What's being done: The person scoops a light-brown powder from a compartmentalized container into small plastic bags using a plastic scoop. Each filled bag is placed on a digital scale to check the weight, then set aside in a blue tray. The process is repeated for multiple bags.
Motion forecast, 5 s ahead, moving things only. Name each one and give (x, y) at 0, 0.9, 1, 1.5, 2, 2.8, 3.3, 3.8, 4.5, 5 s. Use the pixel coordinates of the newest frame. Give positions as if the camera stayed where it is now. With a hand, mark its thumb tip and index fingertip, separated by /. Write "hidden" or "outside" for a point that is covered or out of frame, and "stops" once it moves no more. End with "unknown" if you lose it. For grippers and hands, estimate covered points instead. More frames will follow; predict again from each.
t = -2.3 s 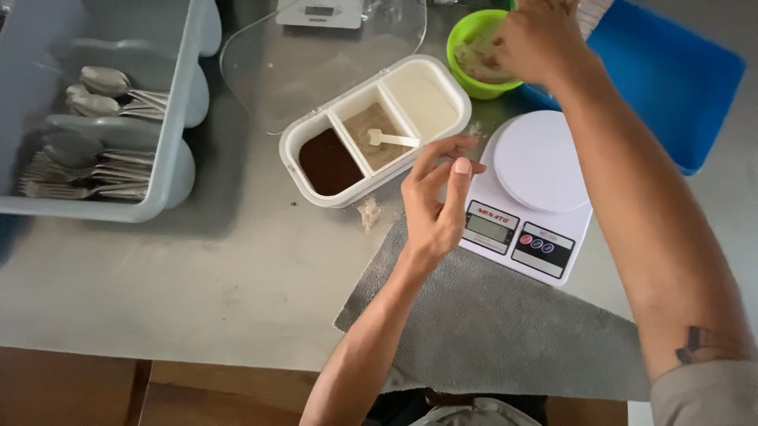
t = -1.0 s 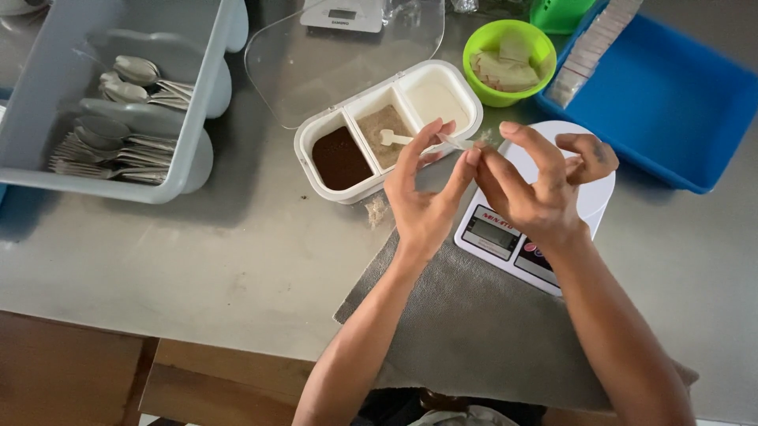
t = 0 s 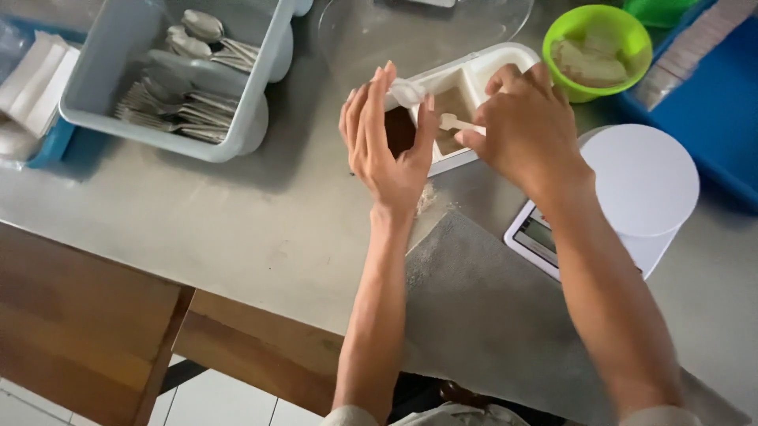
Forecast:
small white plastic scoop: (462, 124) (451, 130) (454, 124) (445, 128) (459, 101) (475, 79) (473, 83) (472, 85) (469, 94) (463, 102)
small clear zip bag: (405, 92) (395, 87) (396, 91) (402, 91) (401, 92) (420, 99) (422, 103) (423, 103) (430, 110) (433, 113)
left hand: (425, 95)/(382, 76) (411, 99)/(368, 76) (415, 98)/(366, 76) (420, 100)/(373, 73) (421, 99)/(375, 59) (437, 110)/(409, 56) (438, 115)/(413, 60) (442, 114)/(414, 63) (446, 124)/(422, 63) (452, 124)/(427, 65)
right hand: (462, 136)/(482, 136) (477, 130)/(466, 136) (470, 121)/(467, 114) (462, 130)/(463, 151) (492, 97)/(478, 104) (513, 73)/(498, 73) (518, 73)/(501, 72) (510, 68)/(495, 74) (502, 72)/(489, 80) (476, 99)/(469, 91)

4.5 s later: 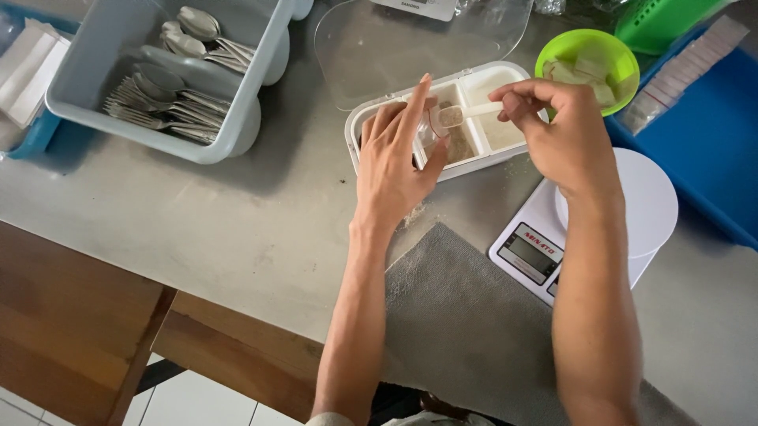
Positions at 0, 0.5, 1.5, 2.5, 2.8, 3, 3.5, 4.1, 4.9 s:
small white plastic scoop: (469, 112) (462, 120) (463, 114) (451, 118) (460, 104) (460, 100) (455, 114) (469, 102) hidden
small clear zip bag: (430, 125) (432, 129) (430, 125) (404, 117) (405, 117) (412, 117) (425, 123) (402, 116) (498, 116)
left hand: (444, 139)/(424, 79) (451, 140)/(429, 82) (444, 136)/(424, 83) (417, 121)/(392, 78) (417, 123)/(394, 81) (418, 129)/(403, 84) (429, 136)/(422, 91) (393, 131)/(393, 79) (468, 159)/(469, 118)
right hand: (503, 93)/(489, 99) (476, 117)/(469, 109) (476, 111)/(477, 100) (470, 116)/(472, 102) (488, 102)/(489, 94) (491, 98)/(491, 89) (471, 113)/(466, 95) (499, 95)/(502, 80) (505, 93)/(507, 95)

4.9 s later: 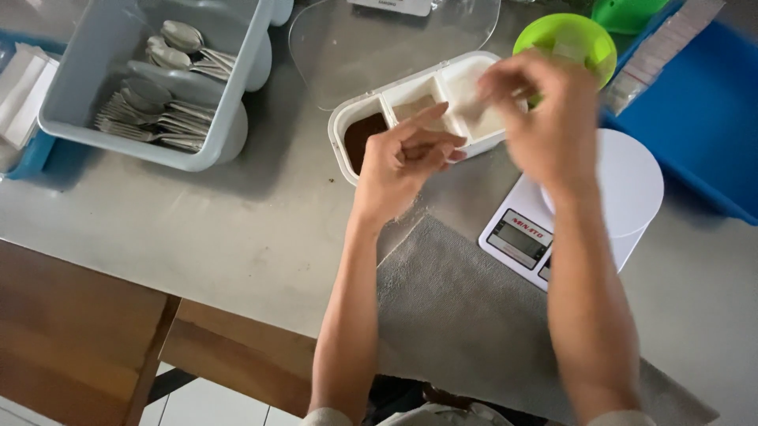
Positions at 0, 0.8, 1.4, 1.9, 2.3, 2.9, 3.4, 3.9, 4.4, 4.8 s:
small clear zip bag: (474, 104) (526, 83) (512, 93) (544, 76) (496, 139) (486, 152) (538, 232) (552, 248) (550, 242) (552, 233)
left hand: (449, 149)/(447, 109) (342, 114)/(368, 92) (345, 117)/(374, 99) (342, 119)/(376, 100) (431, 136)/(455, 86) (429, 134)/(507, 150) (460, 154)/(539, 125) (541, 279)/(553, 277) (530, 276)/(562, 251) (536, 301)/(563, 266)
right hand: (479, 81)/(481, 83) (525, 72)/(546, 47) (516, 79)/(538, 59) (533, 78)/(553, 65) (487, 134)/(498, 120) (487, 153)/(502, 143) (553, 228)/(541, 201) (572, 223)/(576, 198) (545, 233)/(548, 209) (559, 250)/(563, 215)

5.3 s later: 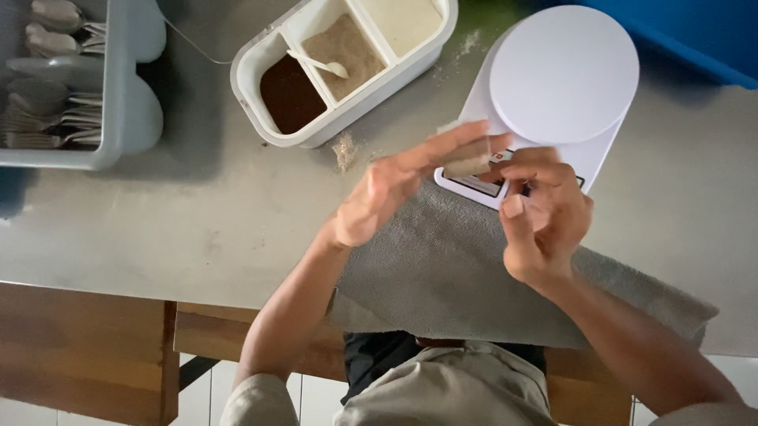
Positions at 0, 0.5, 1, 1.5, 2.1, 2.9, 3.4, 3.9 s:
small clear zip bag: (464, 151) (479, 164) (475, 187) (483, 202) (477, 193) (571, 89) (560, 73) (560, 73)
left hand: (379, 174)/(487, 124) (393, 195)/(498, 149) (398, 201)/(502, 169) (421, 222)/(503, 184) (421, 218)/(504, 178) (320, 197)/(441, 175) (286, 190)/(402, 116) (289, 155)/(388, 105)
right hand: (515, 198)/(507, 176) (470, 222)/(460, 178) (465, 264)/(444, 226) (487, 209)/(510, 238) (556, 183)/(452, 217) (578, 95)/(588, 85) (656, 80)/(754, 59) (698, 83)/(742, 60)

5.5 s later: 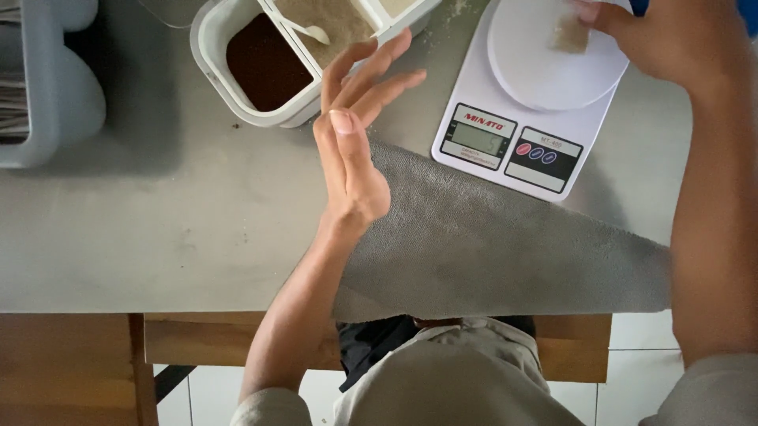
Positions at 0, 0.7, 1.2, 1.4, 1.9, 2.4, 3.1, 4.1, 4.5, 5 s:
left hand: (340, 119)/(429, 82) (344, 119)/(429, 93) (348, 126)/(426, 102) (345, 126)/(426, 103) (337, 124)/(422, 98) (339, 125)/(422, 94) (347, 126)/(421, 96) (347, 128)/(425, 101) (349, 130)/(428, 101) (356, 128)/(431, 104)

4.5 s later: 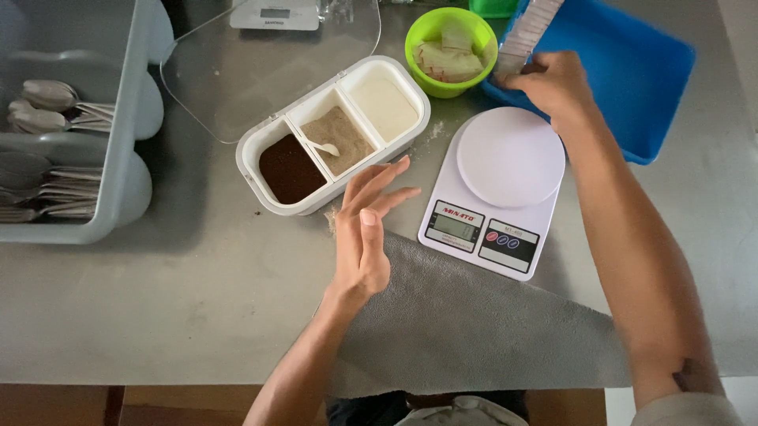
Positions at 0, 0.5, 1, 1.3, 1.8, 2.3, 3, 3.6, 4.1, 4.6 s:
small clear zip bag: hidden hidden hidden hidden hidden hidden (460, 50) (408, 201) (386, 218) (387, 219)
left hand: (367, 215)/(423, 194) (372, 214)/(426, 197) (371, 215)/(426, 198) (370, 219)/(423, 196) (399, 242)/(415, 208) (414, 256)/(416, 219) (409, 239)/(428, 212) (383, 222)/(409, 167) (358, 227)/(385, 170) (370, 231)/(377, 162)
right hand: (495, 78)/(510, 66) (494, 76)/(516, 57) (514, 64)/(551, 43) (511, 56)/(535, 96) (456, 59)/(461, 63) (467, 47)/(470, 59) (466, 40)/(467, 51) (433, 194)/(428, 201) (409, 214)/(393, 206) (407, 208)/(406, 221)

